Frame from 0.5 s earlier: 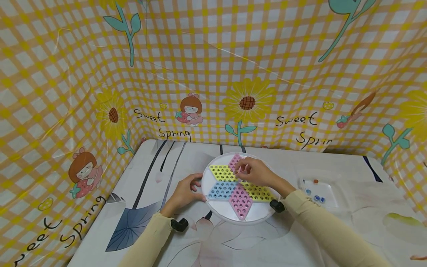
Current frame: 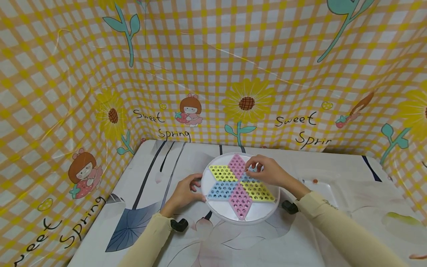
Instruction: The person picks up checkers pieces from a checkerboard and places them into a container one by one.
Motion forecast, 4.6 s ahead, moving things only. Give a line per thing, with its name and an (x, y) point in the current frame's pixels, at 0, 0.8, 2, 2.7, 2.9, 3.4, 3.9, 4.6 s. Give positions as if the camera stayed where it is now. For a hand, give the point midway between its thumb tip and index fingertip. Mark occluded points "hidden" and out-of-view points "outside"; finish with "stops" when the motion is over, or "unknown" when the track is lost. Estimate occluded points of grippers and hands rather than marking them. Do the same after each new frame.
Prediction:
small red glass marble: (246, 171) (285, 169) (314, 178) (313, 178) (313, 178) (308, 188) stops
right hand: (257, 171) (294, 170) (323, 178) (322, 179) (322, 179) (320, 173) (320, 173) (312, 168)

